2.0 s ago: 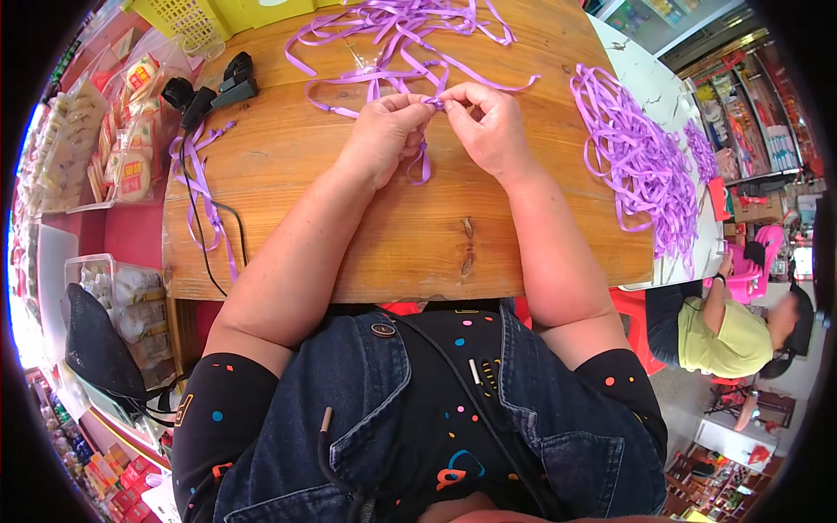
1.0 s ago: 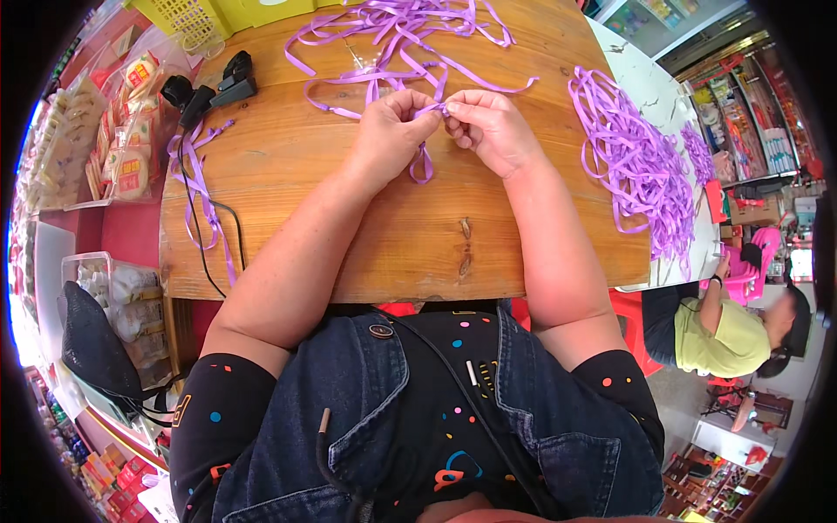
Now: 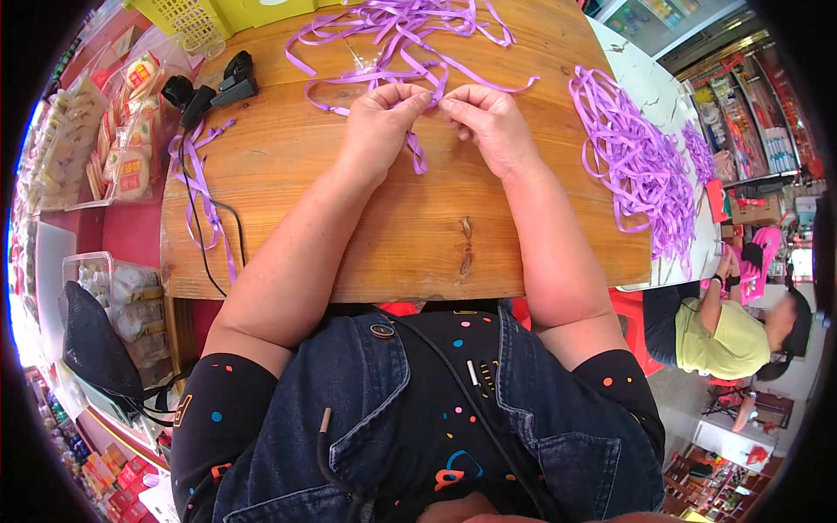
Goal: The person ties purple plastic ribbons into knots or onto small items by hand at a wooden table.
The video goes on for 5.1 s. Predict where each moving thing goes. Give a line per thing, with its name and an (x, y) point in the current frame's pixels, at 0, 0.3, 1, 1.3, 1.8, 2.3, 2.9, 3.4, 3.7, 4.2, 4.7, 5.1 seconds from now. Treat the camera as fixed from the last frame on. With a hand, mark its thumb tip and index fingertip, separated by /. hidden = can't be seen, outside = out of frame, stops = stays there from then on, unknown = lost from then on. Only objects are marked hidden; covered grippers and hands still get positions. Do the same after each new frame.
purple ribbon: (426, 102) (423, 102) (423, 105) (427, 103) (431, 104) (429, 103) (422, 104) (429, 103) (430, 103) (429, 106) (442, 97) (429, 135)
right hand: (447, 99)/(442, 105) (438, 107)/(437, 102) (439, 105)/(438, 102) (446, 102)/(443, 102) (448, 99)/(447, 99) (446, 100)/(444, 100) (460, 90)/(457, 91) (447, 100)/(446, 100) (454, 96)/(452, 95) (447, 106)/(442, 100) (513, 73)/(509, 71) (534, 75)/(534, 62)

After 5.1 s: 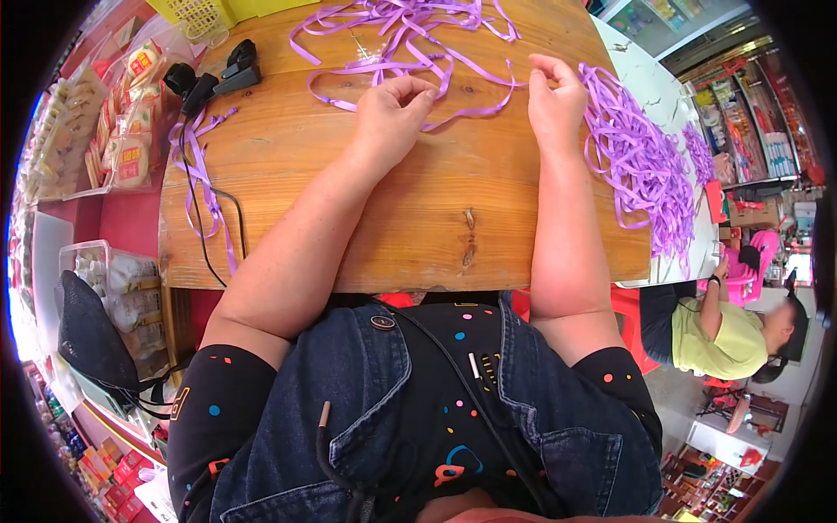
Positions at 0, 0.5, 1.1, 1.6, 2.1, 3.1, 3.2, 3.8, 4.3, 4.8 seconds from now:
purple ribbon: (434, 126) (451, 92) (438, 150) (423, 147) (441, 147) (440, 173) (441, 174) (437, 179) stops
left hand: (430, 93)/(433, 95) (445, 98)/(444, 103) (416, 122)/(426, 134) (262, 101)/(281, 93) (189, 124)/(203, 112) (237, 90)/(251, 89) (257, 82)/(269, 82) (439, 111)/(445, 106) (450, 125)/(451, 122) (454, 128)/(453, 123)
right hand: (540, 70)/(540, 57) (502, 107)/(500, 98) (507, 207)/(504, 204) (579, 203)/(579, 199) (636, 199)/(639, 198) (629, 154)/(630, 151) (620, 147)/(622, 143) (488, 123)/(483, 115) (475, 130)/(471, 125) (469, 134)/(464, 130)

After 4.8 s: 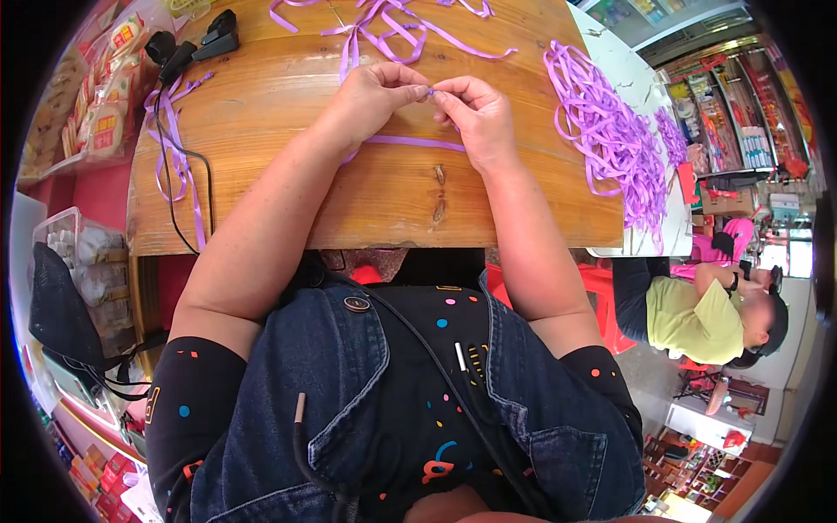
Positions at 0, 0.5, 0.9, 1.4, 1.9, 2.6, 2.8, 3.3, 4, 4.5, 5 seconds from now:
left hand: (424, 89)/(424, 86) (424, 90)/(423, 89) (422, 90)/(420, 91) (420, 84)/(424, 85) (422, 82)/(422, 86) (420, 90)/(418, 97) (420, 91)/(416, 98) (422, 92)/(419, 96) (424, 102)/(421, 104) stops

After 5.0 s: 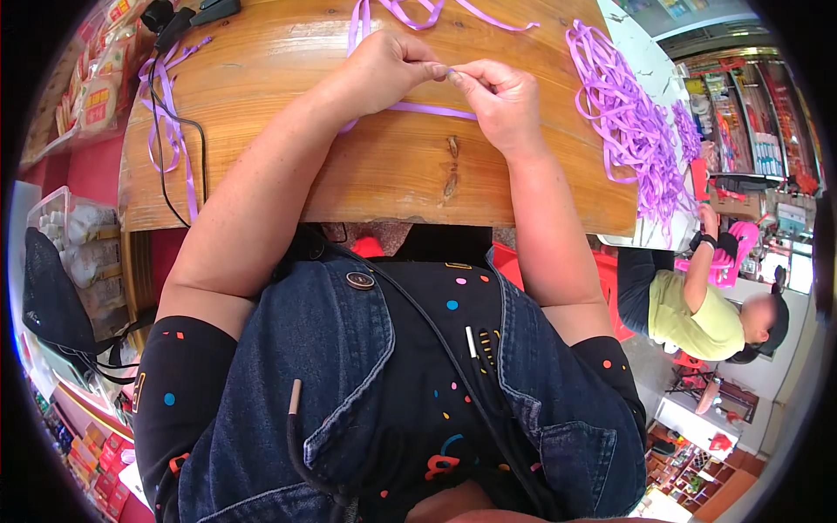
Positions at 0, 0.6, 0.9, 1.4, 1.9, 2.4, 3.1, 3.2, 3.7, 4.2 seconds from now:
purple ribbon: (424, 109) (422, 108) (420, 106) (584, 47) hidden hidden hidden hidden hidden hidden
purple ribbon: (429, 16) (429, 16) (429, 16) (429, 16) (428, 15) (443, 46) (472, 49) (479, 42) outside (442, 19)
left hand: (440, 70)/(436, 74) (448, 63)/(443, 72) (410, 21)/(411, 31) (403, 21)/(411, 18) (421, 44)/(428, 41) (422, 28)/outside (450, 82)/(446, 80) (449, 71)/(443, 75) outside outside
right hand: (455, 76)/(450, 73) (455, 74)/(449, 73) (475, 60)/(462, 54) (569, 58)/(573, 45) (449, 17)/(441, 7) (461, 13)/(456, 16) (509, 6)/(502, 3) (526, 8)/(519, 7) (572, 18)/(562, 17) (503, 6)/(483, 14)

